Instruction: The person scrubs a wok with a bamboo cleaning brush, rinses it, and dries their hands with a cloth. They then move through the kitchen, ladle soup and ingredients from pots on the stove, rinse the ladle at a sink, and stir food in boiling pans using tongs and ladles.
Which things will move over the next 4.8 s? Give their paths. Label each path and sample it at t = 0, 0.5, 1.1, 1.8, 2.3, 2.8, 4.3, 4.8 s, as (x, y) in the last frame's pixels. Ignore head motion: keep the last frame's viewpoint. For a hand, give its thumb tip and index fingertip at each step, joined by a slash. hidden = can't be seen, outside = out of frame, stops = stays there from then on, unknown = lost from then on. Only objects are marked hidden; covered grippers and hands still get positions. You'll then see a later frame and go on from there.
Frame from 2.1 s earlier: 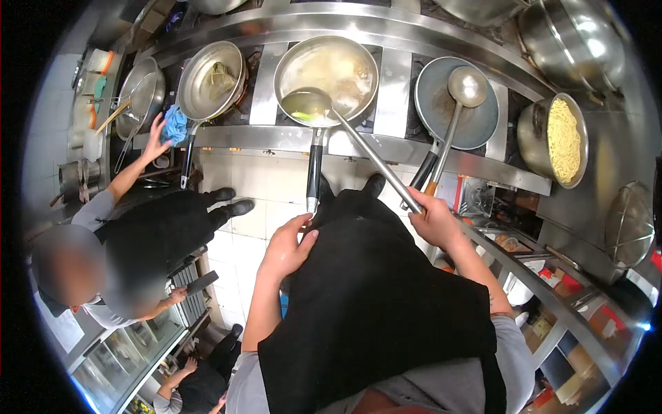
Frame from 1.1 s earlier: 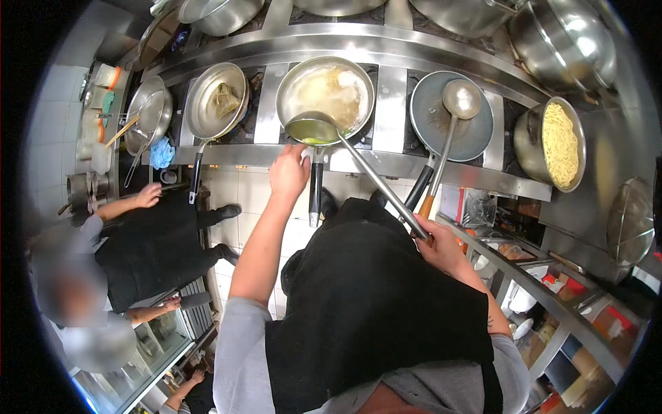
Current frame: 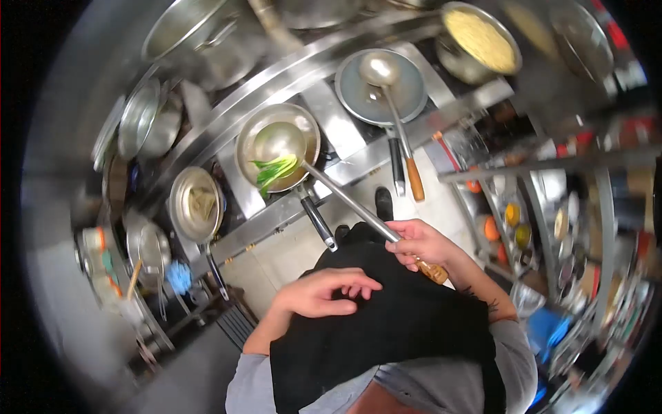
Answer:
long steel ladle with wooden grip: (339, 193) (419, 335) (464, 411) outside outside (452, 354) (439, 195) (421, 217)
green leafy vegetable: (275, 171) (375, 195) (502, 346) outside hidden hidden hidden hidden
left hand: (357, 314)/(378, 287) (380, 341)/(393, 323) outside outside outside outside (391, 335)/(392, 339) (404, 384)/(396, 382)
right hand: (388, 250)/(371, 232) (401, 373)/(399, 364) outside outside outside (406, 385)/(407, 382) (507, 302)/(501, 285) (480, 307)/(474, 290)

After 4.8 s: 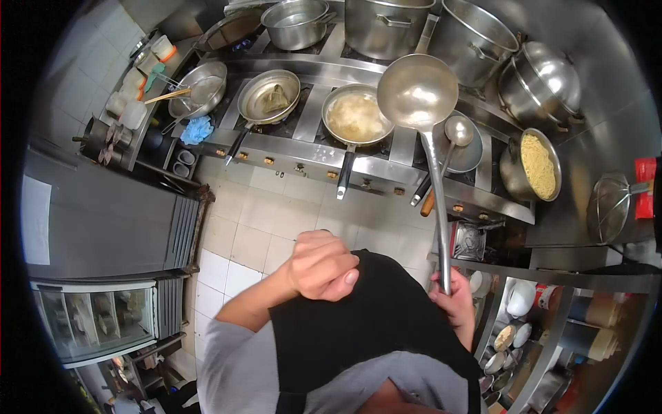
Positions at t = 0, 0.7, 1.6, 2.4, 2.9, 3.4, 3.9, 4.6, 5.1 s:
long steel ladle with wooden grip: (437, 186) (385, 131) (279, 269) (320, 374) outside outside (306, 361) (413, 234) (439, 351)
left hand: (355, 266)/(351, 259) (258, 244)/(248, 242) (321, 343)/(314, 346) (386, 399)/(379, 397) outside/(368, 412) outside (360, 398)/(355, 389) (366, 290)/(369, 283) (396, 334)/(401, 332)
right hand: (429, 296)/(432, 278) (391, 226)/(391, 208) (363, 246)/(349, 244) (387, 357)/(372, 352) (363, 400)/(350, 394) outside (376, 365)/(361, 358) (426, 308)/(420, 293) (369, 392)/(382, 384)

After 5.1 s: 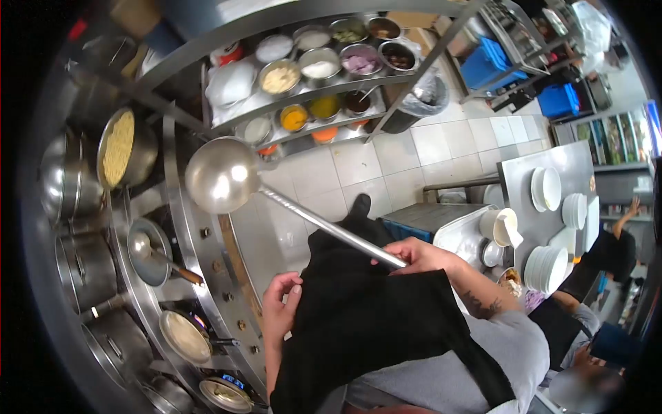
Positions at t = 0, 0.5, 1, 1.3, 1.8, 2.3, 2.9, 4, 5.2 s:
long steel ladle with wooden grip: (302, 211) (447, 179) (462, 172) (535, 196) (488, 171) (461, 149) (451, 152) (451, 152) (565, 227)
dark mushroom piece: hidden hidden hidden hidden hidden (412, 54) (411, 65) (407, 50) (564, 178)
left hand: (299, 289)/(298, 279) (404, 100)/(402, 96) (418, 64)/(416, 56) (410, 65)/(411, 56) (408, 63)/(409, 58) (416, 60)/(412, 57) (415, 65)/(414, 57) (404, 54)/(407, 50) (384, 168)/(385, 157)
right hand: (395, 280)/(376, 268) (467, 255)/(463, 242) (451, 244)/(448, 234) (506, 232)/(501, 226) (473, 222)/(466, 215) (457, 207)/(451, 201) (452, 211)/(446, 206) (448, 208)/(444, 203) (537, 245)/(546, 245)

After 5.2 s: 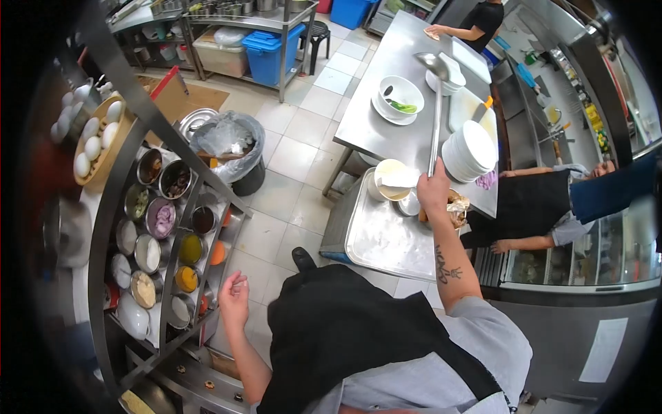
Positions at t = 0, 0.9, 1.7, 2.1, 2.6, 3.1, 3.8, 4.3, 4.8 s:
long steel ladle with wooden grip: (437, 126) (254, 403) outside outside outside outside outside outside outside
left hand: (246, 284)/(240, 273) outside outside outside outside outside outside outside outside
right hand: (427, 173)/(435, 161) (329, 385)/(329, 384) outside outside outside outside outside outside outside

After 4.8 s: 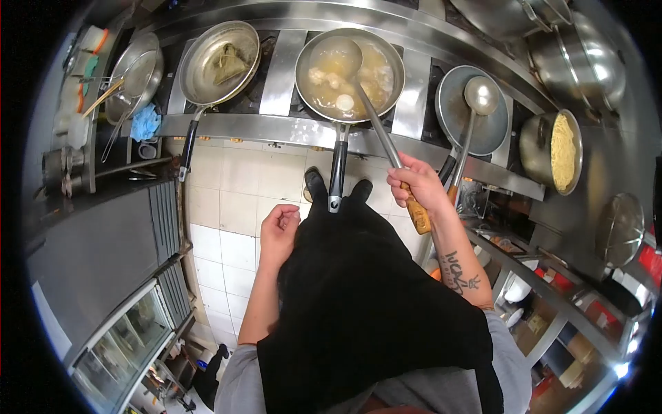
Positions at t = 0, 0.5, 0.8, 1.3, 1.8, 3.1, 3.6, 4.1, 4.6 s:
long steel ladle with wooden grip: (375, 124) (377, 116) (404, 119) (394, 135) (396, 139) (392, 127) (419, 129) (308, 247) (247, 326)
left hand: (297, 214)/(297, 211) (265, 190)/(266, 187) (266, 182)/(268, 179) (273, 180)/(275, 177) (280, 181)/(282, 179) unknown
right hand: (391, 172)/(384, 156) (372, 177)/(388, 152) (396, 192)/(412, 169) (388, 205)/(402, 184) (391, 231)/(407, 204) (431, 226)/(445, 207) (470, 273)/(488, 243) unknown

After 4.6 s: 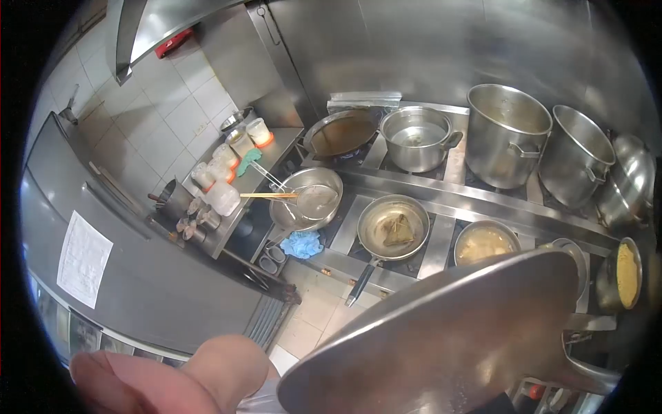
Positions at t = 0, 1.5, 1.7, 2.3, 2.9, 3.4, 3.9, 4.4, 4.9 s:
long steel ladle with wooden grip: (507, 347) (500, 375) (496, 328) (413, 359) (352, 368) (286, 388) (313, 361) (519, 311) (468, 315)
left hand: (133, 406)/(140, 391) (127, 408)/(130, 394) outside unknown

